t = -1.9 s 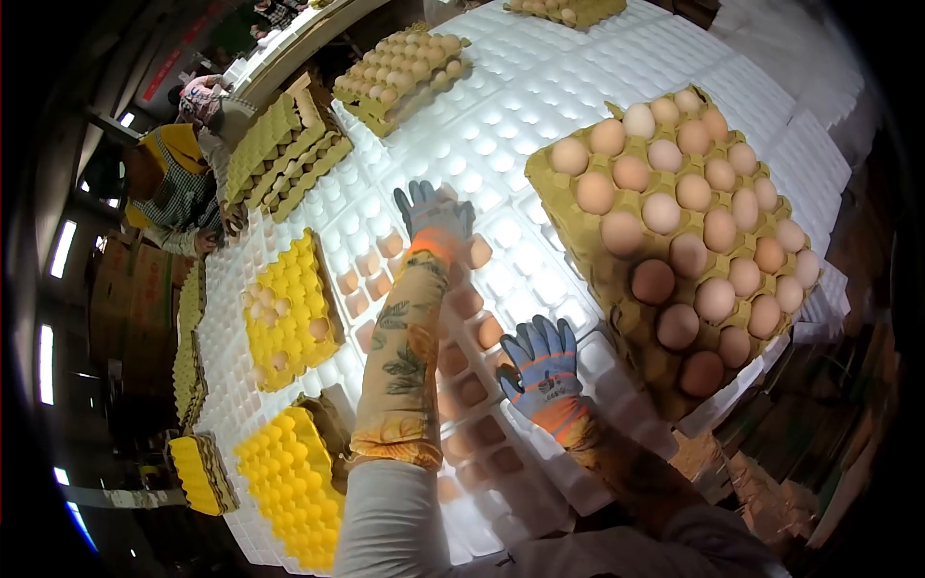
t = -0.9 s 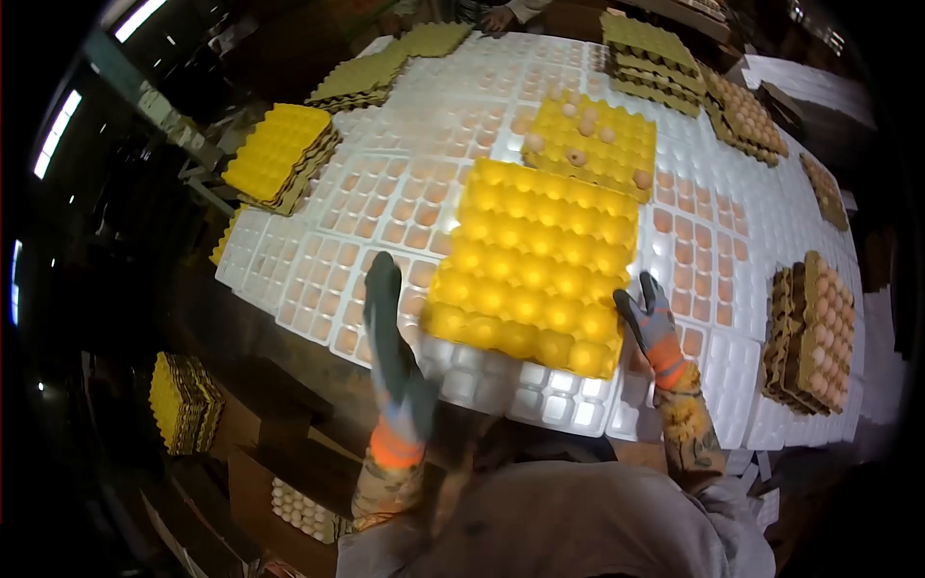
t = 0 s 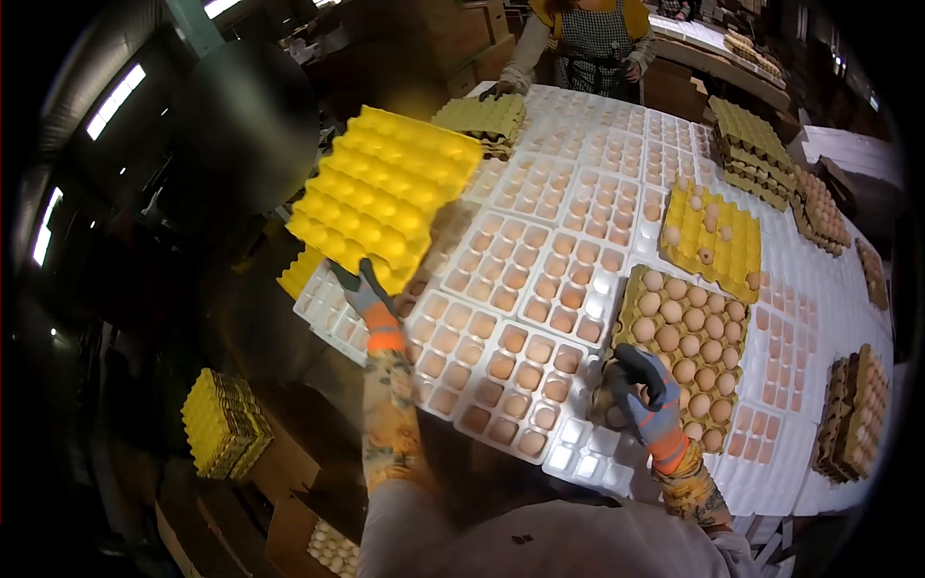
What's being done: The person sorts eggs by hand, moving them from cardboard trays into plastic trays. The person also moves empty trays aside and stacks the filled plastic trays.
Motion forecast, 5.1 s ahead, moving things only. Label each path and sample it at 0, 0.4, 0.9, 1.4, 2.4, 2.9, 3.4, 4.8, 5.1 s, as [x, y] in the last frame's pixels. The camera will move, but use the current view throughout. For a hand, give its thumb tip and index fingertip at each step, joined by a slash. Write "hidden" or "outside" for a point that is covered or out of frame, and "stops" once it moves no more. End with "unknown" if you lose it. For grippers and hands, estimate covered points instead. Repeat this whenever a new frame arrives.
empty yellow egg tray: [384, 195] [384, 180] [389, 181] [402, 185] stops
brown egg: hidden hidden hidden [624, 406] [638, 389] [647, 362] [679, 378] hidden hidden
brown egg: hidden hidden hidden hidden [715, 439] [715, 439] [715, 439] [715, 439] [736, 433]
left hand: [363, 259]/[340, 250] [355, 210]/[335, 215] [361, 210]/[343, 215] [404, 205]/[391, 194] [630, 395]/[635, 380] [634, 374]/[651, 347] [675, 394]/[679, 366] [666, 443]/[684, 406] [675, 425]/[676, 395]
right hand: [619, 394]/[623, 352] [631, 376]/[639, 346] [624, 368]/[631, 339] [714, 385]/[725, 365] [645, 403]/[653, 390] [674, 371]/[675, 359] [787, 456]/[800, 442] [739, 468]/[752, 445] [740, 438]/[739, 421]

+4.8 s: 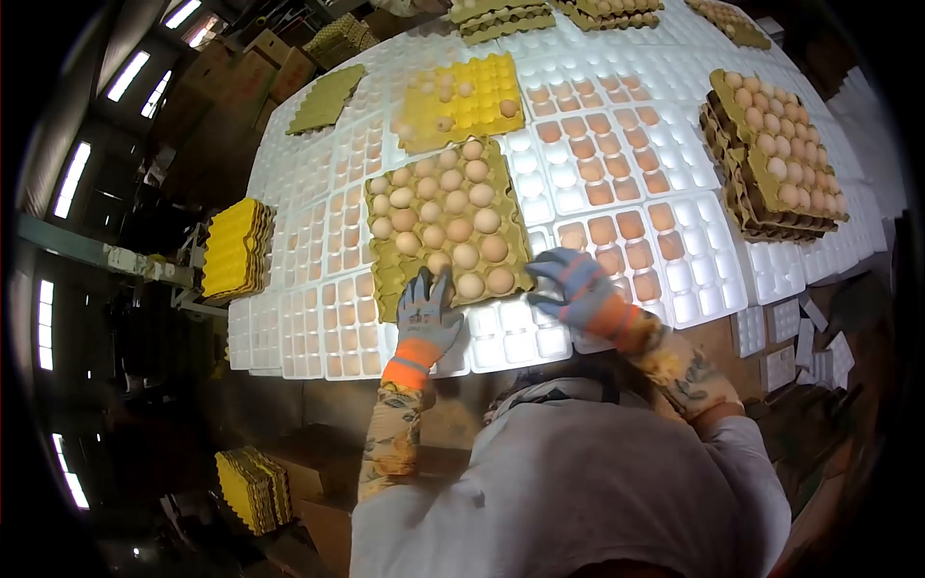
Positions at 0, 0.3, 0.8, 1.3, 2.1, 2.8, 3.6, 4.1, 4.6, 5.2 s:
brown egg: [438, 262] [395, 282] [432, 287] hidden hidden hidden hidden hidden hidden hidden
brown egg: [500, 279] [504, 263] [538, 258] hidden hidden hidden hidden hidden hidden hidden
brown egg: [470, 285] [470, 285] [456, 281] [462, 256] hidden hidden hidden hidden hidden hidden
brown egg: [493, 247] [493, 247] [511, 226] hidden hidden hidden hidden hidden hidden hidden
brown egg: [487, 220] [487, 220] [487, 220] [525, 208] hidden hidden hidden hidden hidden hidden
brown egg: [480, 194] [480, 194] [480, 194] [480, 194] [480, 194] [480, 194] [493, 198] [490, 214] hidden hidden
brown egg: hidden hidden hidden hidden [438, 263] [438, 263] [381, 247] hidden hidden hidden
brown egg: [476, 171] [476, 171] [476, 171] [476, 171] [476, 171] [476, 171] [476, 171] [491, 184] hidden hidden
brown egg: hidden hidden hidden hidden hidden [432, 235] [432, 235] [429, 237] [432, 211] [708, 233]
brown egg: [451, 179] [451, 179] [451, 179] [451, 179] [451, 179] [451, 179] [451, 179] [451, 179] [502, 192] hidden
left hand: [453, 308]/[437, 268] [403, 293]/[396, 267] [446, 283]/[450, 258] [463, 270]/[456, 245] [681, 162]/[677, 142] [697, 162]/[694, 131] [380, 256]/[375, 237] [429, 243]/[426, 212] [427, 223]/[423, 199] [700, 243]/[702, 219]
right hand: [540, 296]/[537, 264] [511, 265]/[503, 249] [512, 235]/[503, 211] [535, 224]/[547, 196] [710, 217]/[713, 198] [687, 173]/[686, 157] [474, 186]/[480, 186] [465, 188]/[458, 176] [516, 200]/[526, 187] [733, 261]/[746, 246]

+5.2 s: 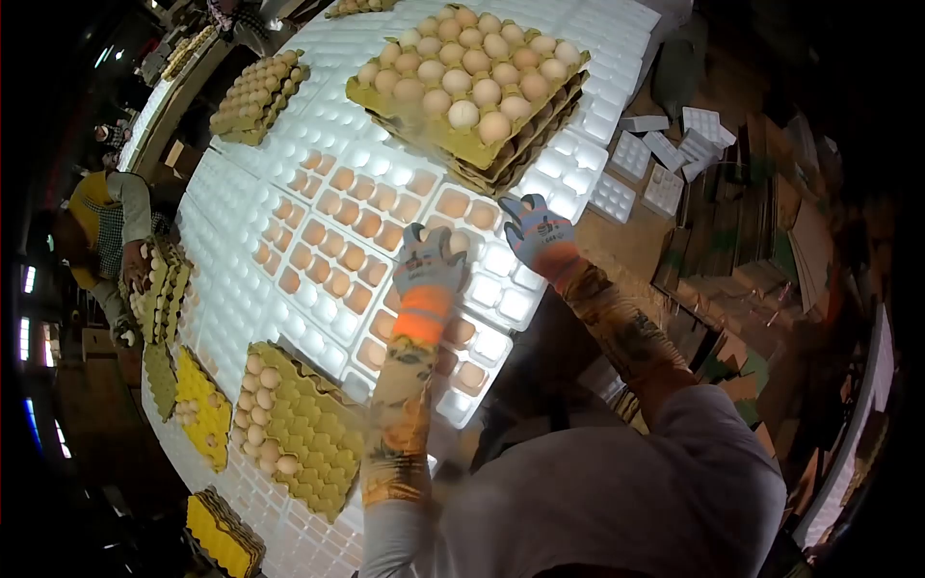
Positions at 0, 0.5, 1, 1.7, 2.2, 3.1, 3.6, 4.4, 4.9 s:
brown egg: [288, 464] [288, 464] [288, 464] [290, 467] [259, 495] hidden hidden hidden hidden
left hand: [458, 258]/[442, 235] [471, 250]/[462, 231] [389, 389]/[359, 373] [301, 472]/[282, 462] [244, 477]/[248, 473] [263, 421]/[245, 409] [444, 431]/[424, 406] [347, 360]/[338, 347] [296, 395]/[273, 382]
right hand: [506, 231]/[507, 203] [531, 234]/[522, 211] [502, 261]/[499, 232] [261, 381]/[249, 361] [246, 390]/[250, 377] [258, 382]/[253, 352] [517, 297]/[520, 268] [463, 356]/[442, 350] [431, 364]/[415, 349]

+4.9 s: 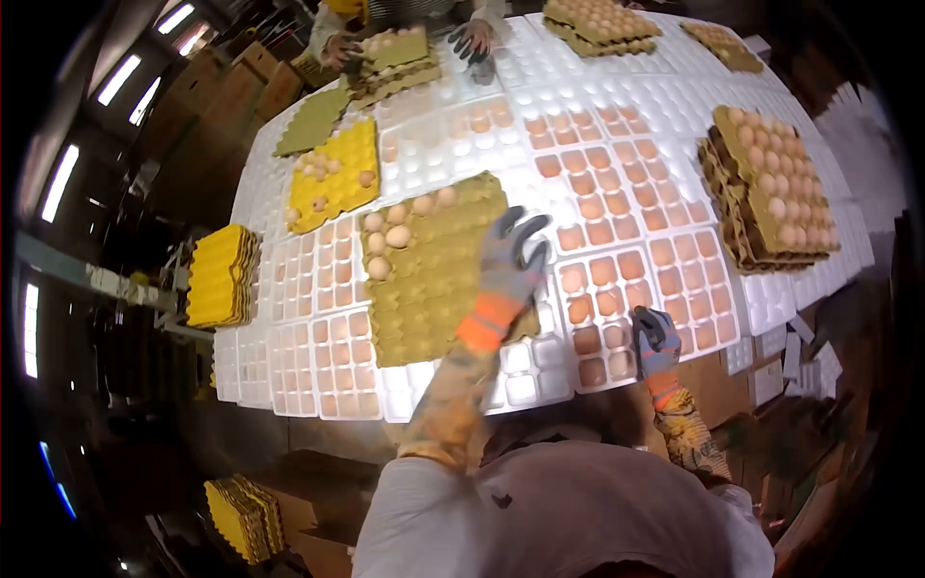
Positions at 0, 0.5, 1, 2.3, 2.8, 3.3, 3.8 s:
brown egg: [373, 221] [373, 221] [373, 221] [373, 221] [373, 221] [411, 189] [450, 158]
brown egg: [397, 214] [397, 214] [397, 214] hidden [569, 162] hidden hidden
left hand: [531, 246]/[528, 217] [378, 288]/[371, 257] [380, 248]/[375, 234] [533, 204]/[535, 188] [516, 134]/[509, 123] [402, 238]/[397, 199] [390, 238]/[357, 200]
right hand: [634, 329]/[637, 308] [443, 207]/[433, 188] [421, 202]/[414, 182] [582, 193]/[581, 188] [562, 156]/[560, 143] [439, 189]/[436, 169] [431, 161]/[432, 139]

